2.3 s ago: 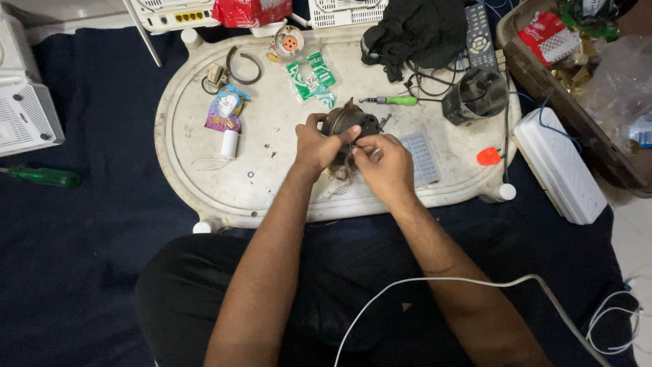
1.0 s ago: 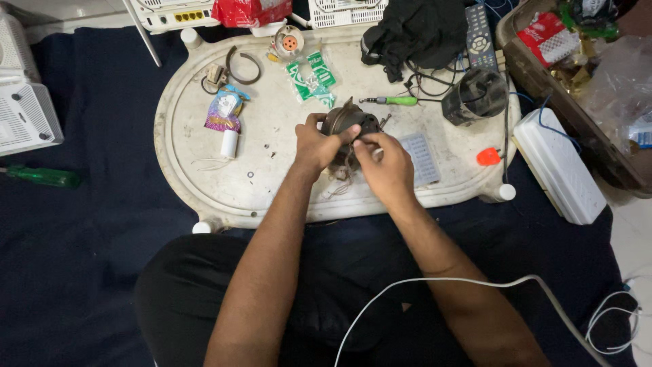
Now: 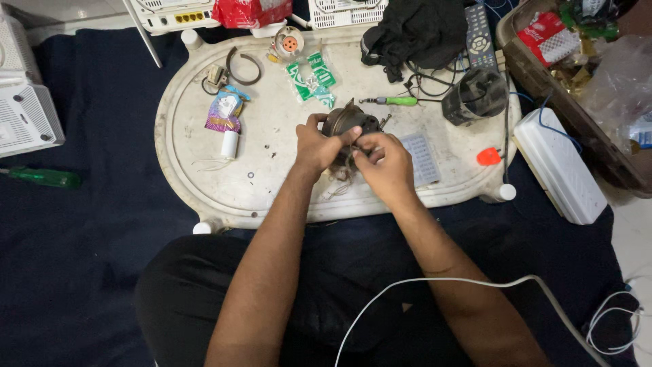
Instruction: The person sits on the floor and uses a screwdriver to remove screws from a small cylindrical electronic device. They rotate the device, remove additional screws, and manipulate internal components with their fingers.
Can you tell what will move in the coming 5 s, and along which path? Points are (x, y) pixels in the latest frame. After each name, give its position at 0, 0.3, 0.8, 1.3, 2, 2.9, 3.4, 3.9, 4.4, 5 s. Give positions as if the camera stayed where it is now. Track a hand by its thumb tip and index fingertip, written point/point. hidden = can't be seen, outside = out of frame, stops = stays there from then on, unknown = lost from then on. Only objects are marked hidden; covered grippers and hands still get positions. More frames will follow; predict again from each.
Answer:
small metal screwdriver bit: (363, 149) (367, 150) (389, 146) (395, 143) (361, 153) (355, 147) (359, 148) stops
left hand: (359, 131)/(325, 120) (357, 129)/(325, 121) (354, 126)/(324, 121) (346, 120)/(319, 120) (352, 122)/(324, 121) (350, 120)/(323, 120) (354, 123)/(323, 120) stops
right hand: (354, 153)/(360, 143) (356, 147)/(362, 146) (377, 146)/(381, 140) (385, 142)/(389, 132) (353, 152)/(358, 149) (345, 152)/(356, 141) (353, 149)/(359, 141) (355, 149)/(359, 140) (357, 150)/(352, 153) (363, 155)/(358, 137)

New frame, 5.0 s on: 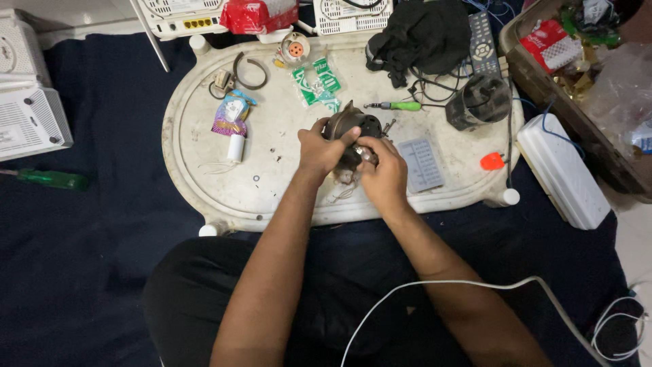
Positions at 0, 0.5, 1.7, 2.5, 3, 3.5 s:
left hand: (359, 132)/(327, 123) (357, 130)/(325, 125) (322, 140)/(330, 123) (323, 128)/(317, 111) (326, 130)/(331, 120) (323, 133)/(327, 126)
right hand: (366, 159)/(362, 142) (354, 147)/(359, 140) (359, 149)/(368, 128) (358, 150)/(367, 126) (344, 168)/(371, 112) (340, 162)/(369, 111)

